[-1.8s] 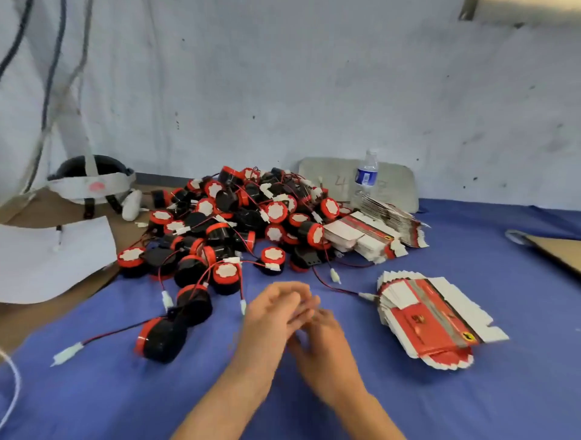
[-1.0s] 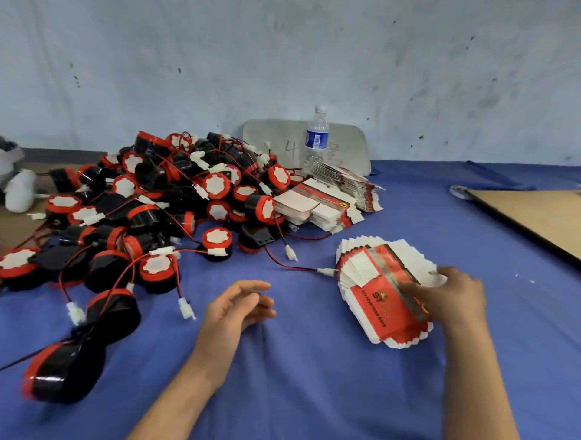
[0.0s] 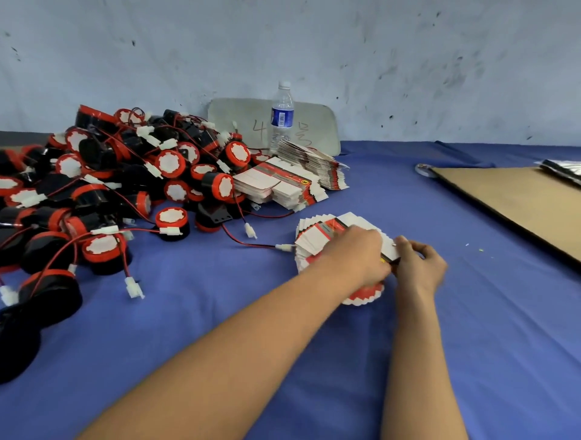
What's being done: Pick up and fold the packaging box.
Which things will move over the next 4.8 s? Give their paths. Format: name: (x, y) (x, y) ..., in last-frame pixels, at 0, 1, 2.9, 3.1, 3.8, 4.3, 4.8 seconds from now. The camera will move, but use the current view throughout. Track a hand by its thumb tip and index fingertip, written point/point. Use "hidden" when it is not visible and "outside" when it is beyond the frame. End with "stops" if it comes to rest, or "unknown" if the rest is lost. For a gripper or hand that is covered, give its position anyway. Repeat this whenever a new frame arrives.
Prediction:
red and white packaging box: (350, 240) (463, 200) (139, 275) (142, 278) (155, 256) (157, 263) (157, 244)
left hand: (386, 256)/(374, 241) (444, 200)/(440, 190) unknown
right hand: (398, 237)/(399, 243) (404, 244)/(396, 245) (157, 338)/(183, 266) (157, 338)/(178, 263) (208, 260)/(219, 242) (197, 265)/(201, 246) (202, 272)/(242, 201)

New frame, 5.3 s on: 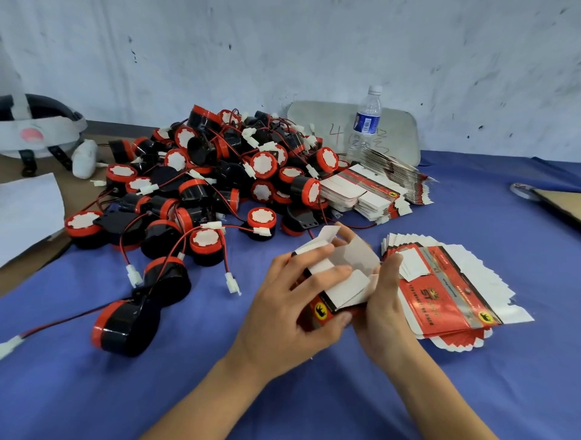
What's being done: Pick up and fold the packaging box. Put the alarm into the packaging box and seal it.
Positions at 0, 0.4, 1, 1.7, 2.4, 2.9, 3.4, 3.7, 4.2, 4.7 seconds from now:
red and white packaging box: (334, 281) (336, 284) (322, 273) (320, 285) (331, 280) (331, 282) (339, 285) (363, 244) (302, 296) (297, 302)
left hand: (346, 305)/(349, 262) (348, 307)/(335, 287) (345, 295)/(327, 261) (345, 307)/(311, 257) (356, 318)/(314, 221) (353, 315)/(311, 224) (349, 314)/(320, 222) (273, 281)/(285, 223) (169, 231)/(176, 211) (262, 122)/(262, 75)
right hand: (379, 249)/(326, 228) (360, 266)/(331, 232) (325, 269)/(316, 240) (327, 272)/(318, 264) (325, 273)/(328, 243) (332, 276)/(329, 240) (356, 256)/(328, 234) (326, 273)/(348, 217) (323, 284)/(315, 275) (257, 365)/(300, 237)

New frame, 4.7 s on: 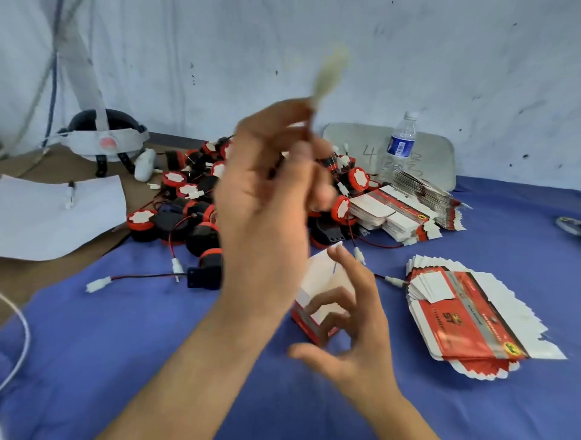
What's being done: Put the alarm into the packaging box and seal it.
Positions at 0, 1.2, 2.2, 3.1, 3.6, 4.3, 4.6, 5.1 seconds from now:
red and white packaging box: (320, 301) (328, 310) (334, 323) (333, 302) (327, 300) (329, 304) (334, 300) (331, 287)
black and red wired alarm: hidden (337, 264) (334, 281) (319, 288) (313, 288) (322, 303) (321, 298) (320, 291)
left hand: (305, 148)/(309, 115) (330, 281)/(335, 238) (334, 312)/(337, 253) (345, 307)/(324, 269) (341, 303)/(309, 273) (331, 301)/(342, 289) (319, 279)/(342, 265) (303, 329)/(336, 261)
right hand: (281, 348)/(327, 244) (364, 271)/(350, 262) (325, 310)/(335, 257) (390, 292)/(397, 300) (380, 268)/(371, 266) (350, 318)/(340, 307) (356, 320)/(341, 302) (361, 300)/(345, 291)

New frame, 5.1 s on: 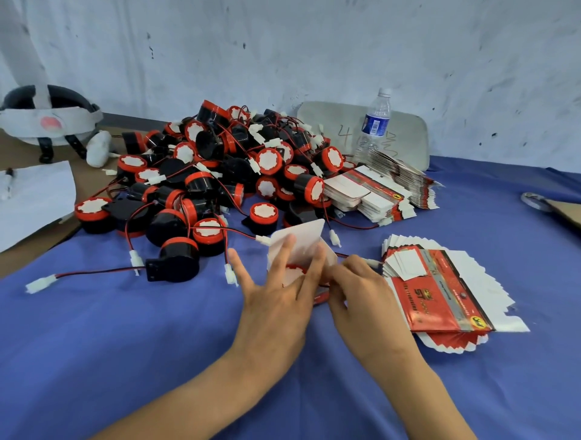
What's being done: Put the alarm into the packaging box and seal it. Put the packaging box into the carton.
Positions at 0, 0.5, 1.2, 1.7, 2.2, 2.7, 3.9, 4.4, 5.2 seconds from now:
red and white packaging box: (304, 272) (300, 263) (296, 268) (301, 267) (306, 266) (306, 265) (305, 273) (303, 268) outside
black and red wired alarm: (293, 277) (290, 272) (286, 266) (295, 262) hidden hidden hidden hidden hidden
left hand: (277, 317)/(309, 245) (307, 289)/(311, 281) (312, 282)/(297, 224) (292, 270)/(284, 228) (295, 271)/(305, 255) (304, 286)/(321, 269) (285, 265)/(291, 256) (288, 269)/(290, 267) (286, 276)/(302, 272)
right hand: (335, 283)/(319, 276) (329, 265)/(320, 258) (309, 261)/(313, 266) (312, 272)/(308, 274) (317, 266)/(336, 241) (305, 281)/(289, 246) (307, 275)/(300, 260) (304, 285)/(295, 262) outside

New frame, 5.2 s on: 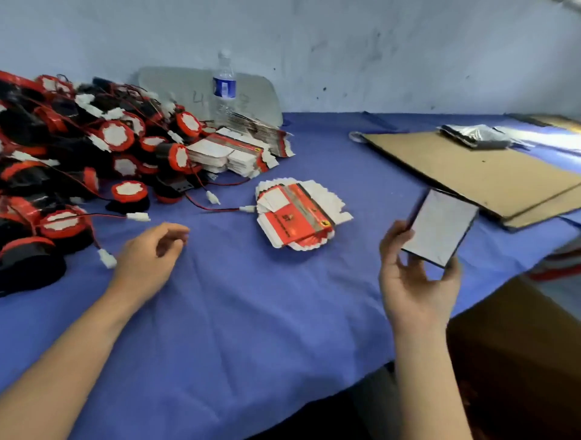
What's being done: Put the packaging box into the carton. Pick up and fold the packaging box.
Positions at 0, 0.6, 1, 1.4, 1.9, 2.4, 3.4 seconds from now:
red and white packaging box: (298, 213) (298, 213) (302, 217) (314, 215) (301, 204) (283, 189) (175, 228)
left hand: (178, 242)/(191, 233) (184, 244)/(196, 241) (183, 242)/(198, 241) (181, 243)/(197, 242) (182, 242)/(199, 242) (171, 207)/(178, 197) (149, 210)/(199, 197)
right hand: (444, 241)/(416, 222) (464, 274)/(453, 265) (326, 210)/(352, 220) (358, 209)/(362, 209) unknown

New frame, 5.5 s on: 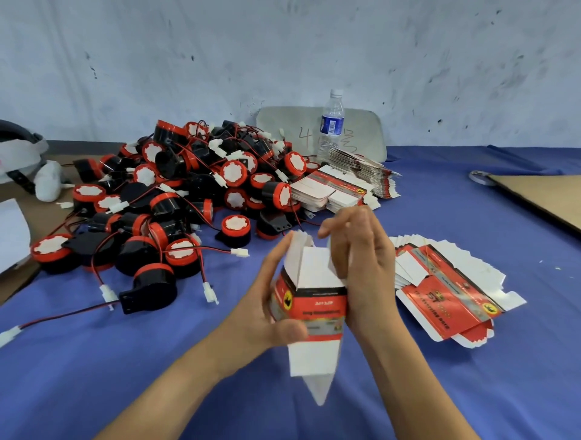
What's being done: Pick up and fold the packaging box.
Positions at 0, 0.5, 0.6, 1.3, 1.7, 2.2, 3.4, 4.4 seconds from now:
red and white packaging box: (310, 304) (268, 260) (264, 258) (285, 264) (277, 273) (280, 280) (275, 293) (275, 294)
left hand: (318, 335)/(302, 237) (254, 260)/(244, 246) (253, 258)/(235, 238) (299, 296)/(256, 224) (294, 298)/(262, 239) (293, 295)/(260, 227) (279, 285)/(252, 236) (264, 280)/(250, 243)
right hand: (349, 210)/(327, 230) (278, 261)/(278, 254) (274, 261)/(274, 245) (313, 229)/(289, 206) (283, 243)/(267, 234) (280, 258)/(262, 264) (264, 269)/(252, 253) (264, 276)/(259, 272)

